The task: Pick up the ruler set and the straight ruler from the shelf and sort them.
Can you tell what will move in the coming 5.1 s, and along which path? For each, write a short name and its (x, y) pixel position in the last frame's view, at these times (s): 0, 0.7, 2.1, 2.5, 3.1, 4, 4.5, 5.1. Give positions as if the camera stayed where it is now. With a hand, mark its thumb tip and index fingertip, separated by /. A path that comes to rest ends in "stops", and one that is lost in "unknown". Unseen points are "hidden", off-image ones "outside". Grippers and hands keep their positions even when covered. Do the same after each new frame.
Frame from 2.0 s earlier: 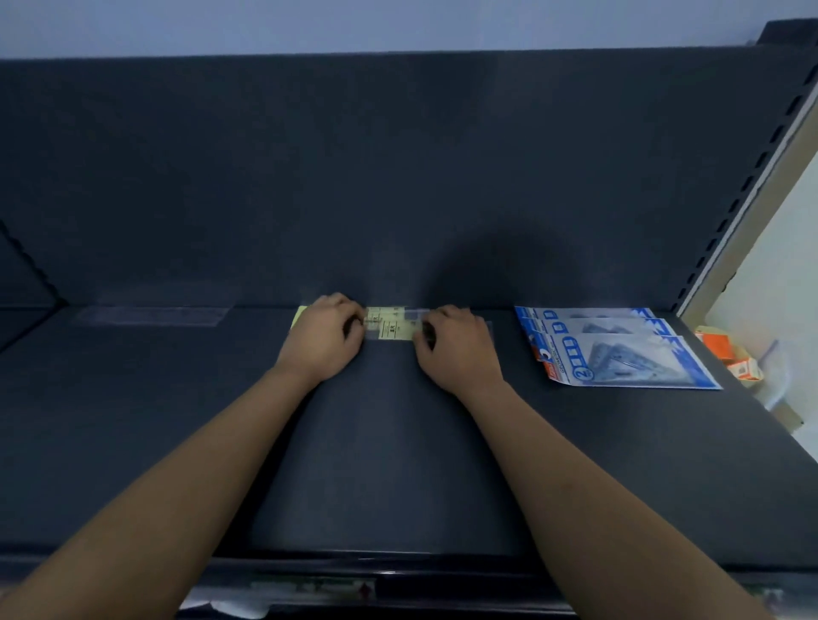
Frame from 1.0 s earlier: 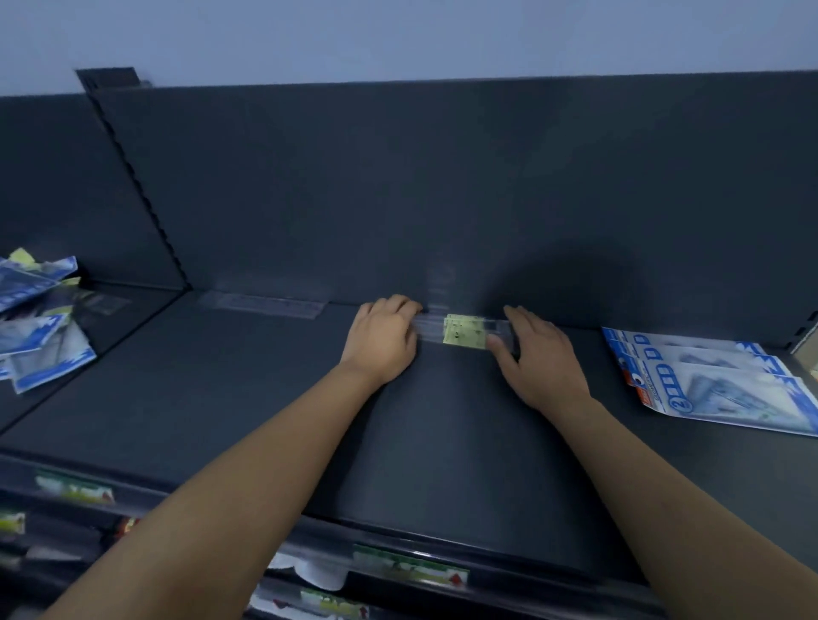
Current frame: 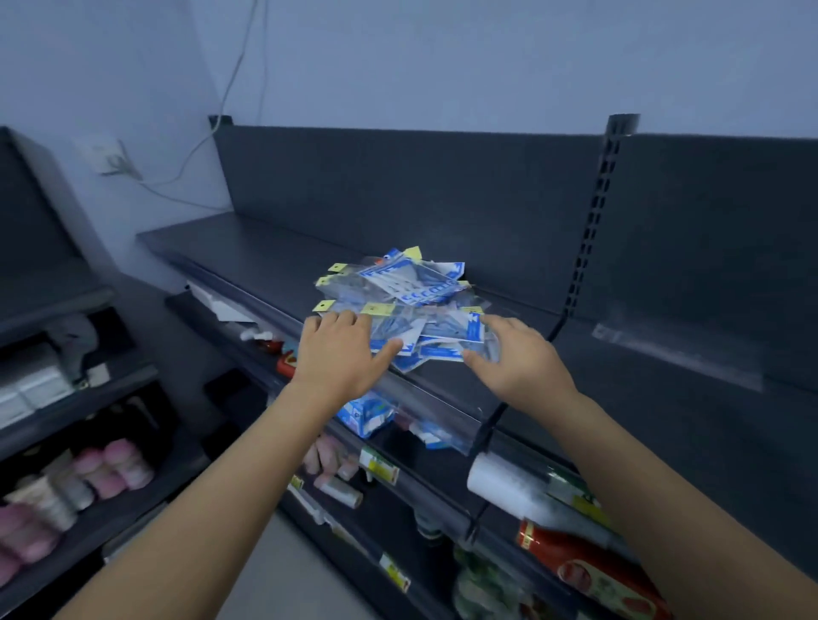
blue and white ruler set pack: (415, 281) (415, 281) (418, 289) (421, 288) (412, 288) (416, 295) (401, 279) (436, 307)
clear straight ruler: hidden hidden (366, 286) (358, 277) (369, 227) (359, 294) (359, 287) (427, 248)
left hand: (398, 339)/(366, 322) (380, 265)/(371, 259) (362, 289)/(377, 281) (351, 271)/(350, 262) (356, 236)/(370, 223) (364, 285)/(367, 276) (360, 285)/(360, 277) (418, 252)/(421, 248)
right hand: (464, 348)/(481, 312) (402, 269)/(417, 258) (417, 272)/(442, 278) (403, 302)/(418, 277) (415, 286)/(442, 270) (428, 303)/(454, 289) (432, 288)/(425, 282) (465, 309)/(460, 312)

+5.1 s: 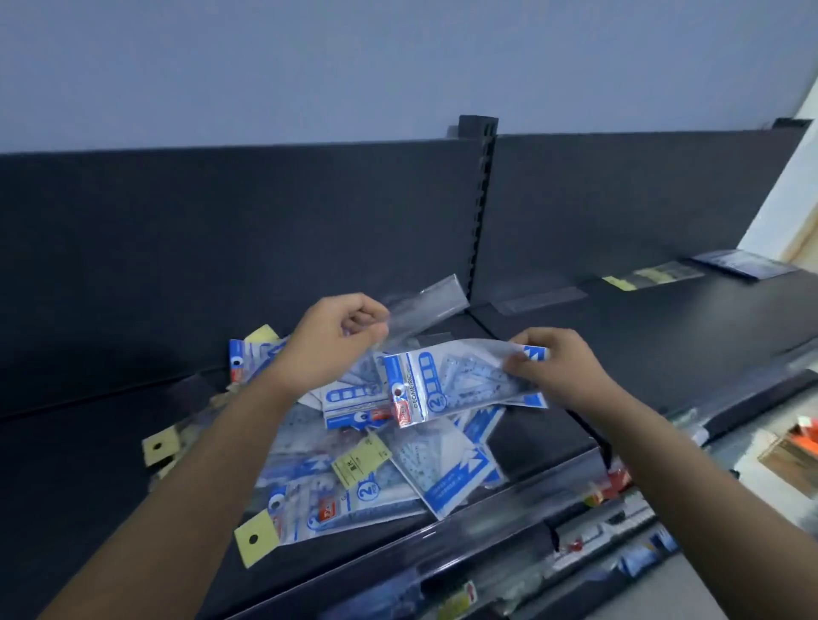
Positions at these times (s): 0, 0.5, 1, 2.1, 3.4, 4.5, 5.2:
blue and white ruler set pack: (463, 381) (695, 374) (666, 329) (650, 287) outside outside outside
clear straight ruler: (399, 320) (584, 341) (566, 307) hidden hidden (528, 305) (528, 305)
left hand: (383, 330)/(390, 323) (590, 337)/(600, 333) (570, 302)/(572, 296) (618, 300)/(609, 299) (795, 268)/(779, 264) (757, 261)/(718, 253) outside/(801, 294)
right hand: (507, 360)/(509, 367) (706, 365)/(734, 370) (674, 326)/(667, 321) (647, 287)/(641, 284) outside (781, 261)/(759, 251) outside/(815, 262)

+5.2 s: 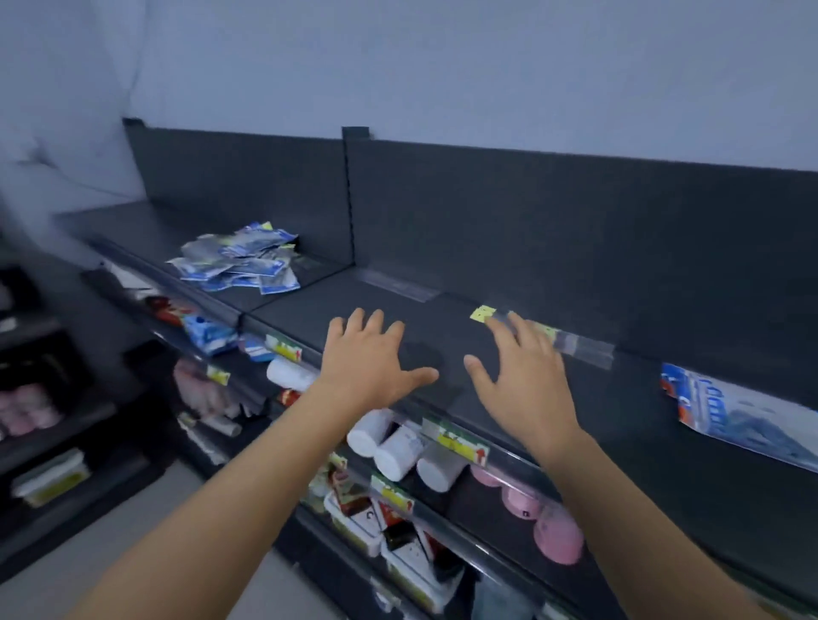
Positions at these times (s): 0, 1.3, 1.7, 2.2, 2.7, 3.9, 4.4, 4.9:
clear straight ruler: hidden hidden hidden hidden hidden (212, 208) (232, 211) (312, 248)
straight ruler with yellow tag: hidden (206, 261) (206, 261) (206, 261) (206, 261) (211, 239) (228, 251) (284, 304)
left hand: (439, 365)/(402, 311) (137, 257)/(119, 245) (105, 248)/(107, 234) (127, 240)/(142, 232) (200, 244)/(212, 230) (201, 209)/(202, 209) (229, 221)/(238, 198) (306, 251)/(319, 240)
right hand: (469, 352)/(488, 313) (175, 264)/(198, 237) (137, 260)/(166, 234) (149, 246)/(178, 227) (210, 243)/(234, 232) (216, 239)/(208, 238) (229, 242)/(238, 244) (283, 295)/(292, 294)

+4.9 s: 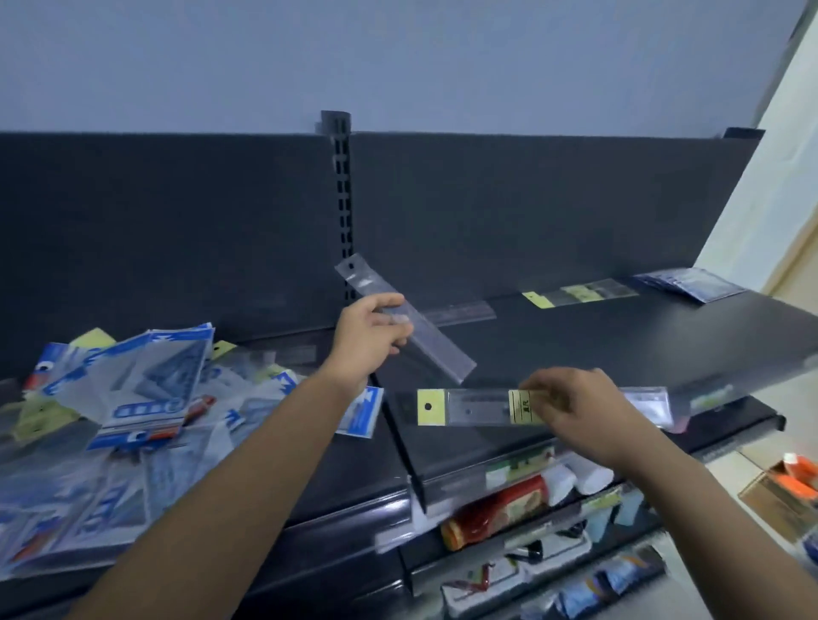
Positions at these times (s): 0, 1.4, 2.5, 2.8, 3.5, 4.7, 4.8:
clear straight ruler: (405, 318) (433, 324) stops
straight ruler with yellow tag: (542, 407) (574, 309) (590, 295) (605, 289) hidden hidden hidden
left hand: (408, 328)/(402, 303) (543, 303)/(540, 309) (567, 291)/(550, 298) (589, 288)/(545, 296) (410, 402)/(319, 400) outside outside
right hand: (534, 395)/(513, 390) (572, 307)/(568, 306) (607, 289)/(595, 288) (610, 289)/(598, 276) (449, 357)/(431, 319) (76, 364)/(88, 326) (67, 363)/(82, 326)

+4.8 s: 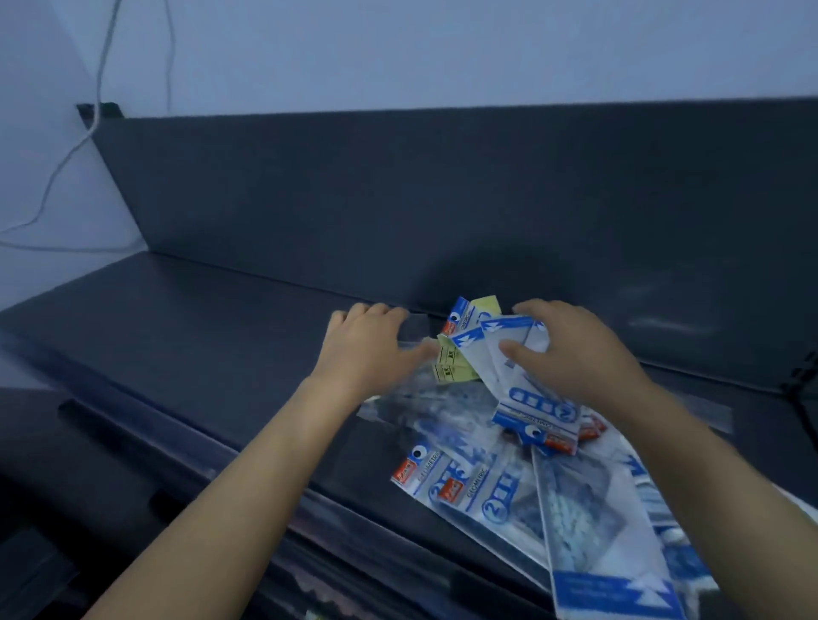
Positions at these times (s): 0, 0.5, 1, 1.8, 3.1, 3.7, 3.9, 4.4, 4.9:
clear straight ruler: hidden hidden hidden (371, 356) (316, 335) (309, 304) (300, 280) (395, 282) (808, 450)
straight ruler with yellow tag: (454, 360) (454, 360) (454, 360) (454, 360) (445, 365) (369, 269) (359, 208) (514, 332) outside
left hand: (439, 339)/(408, 307) (421, 311)/(420, 307) (430, 331)/(395, 321) (397, 325)/(390, 318) (327, 313)/(325, 324) (320, 274)/(317, 285) (309, 248)/(311, 261) (413, 262)/(411, 265) outside/(811, 436)
right hand: (502, 336)/(513, 301) (477, 331)/(511, 301) (445, 334)/(476, 303) (450, 342)/(482, 309) (429, 356)/(431, 348) (374, 256)/(363, 250) (366, 196)/(353, 179) (486, 321)/(497, 314) outside

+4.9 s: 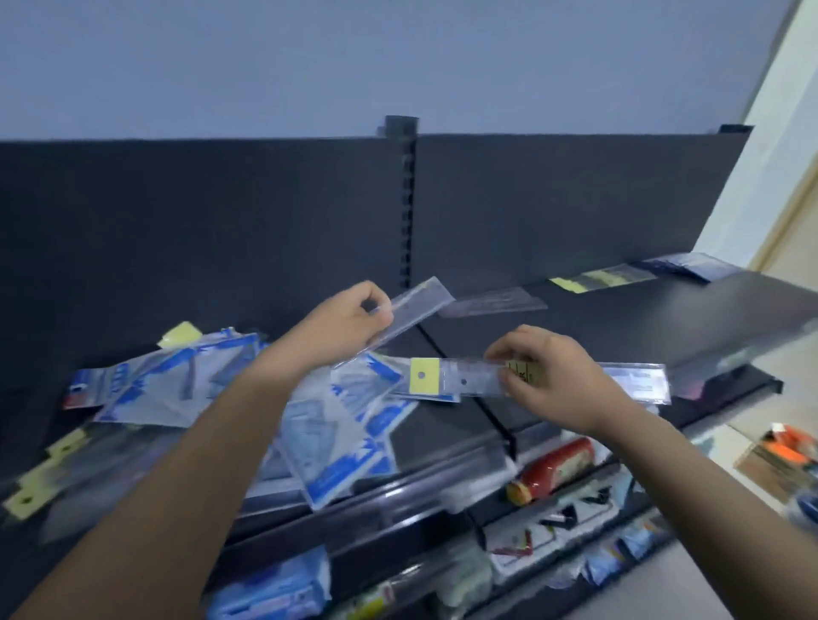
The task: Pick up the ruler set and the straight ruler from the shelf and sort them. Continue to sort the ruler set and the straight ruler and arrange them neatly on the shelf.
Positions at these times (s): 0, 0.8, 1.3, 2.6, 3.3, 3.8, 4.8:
clear straight ruler: (387, 323) (511, 301) (487, 310) (487, 310) (487, 310) (487, 310) hidden
straight ruler with yellow tag: (534, 378) (646, 313) (622, 285) (646, 262) (730, 252) hidden hidden
left hand: (388, 311)/(386, 316) (518, 295)/(521, 299) (565, 272)/(559, 278) (603, 272)/(580, 283) (639, 312)/(538, 311) (426, 507)/(303, 524) (66, 512)/(47, 493)
right hand: (504, 370)/(488, 360) (616, 311)/(608, 308) (597, 288)/(591, 288) (636, 273)/(622, 279) (633, 274)/(599, 244) (470, 422)/(422, 380) (140, 401)/(135, 385)

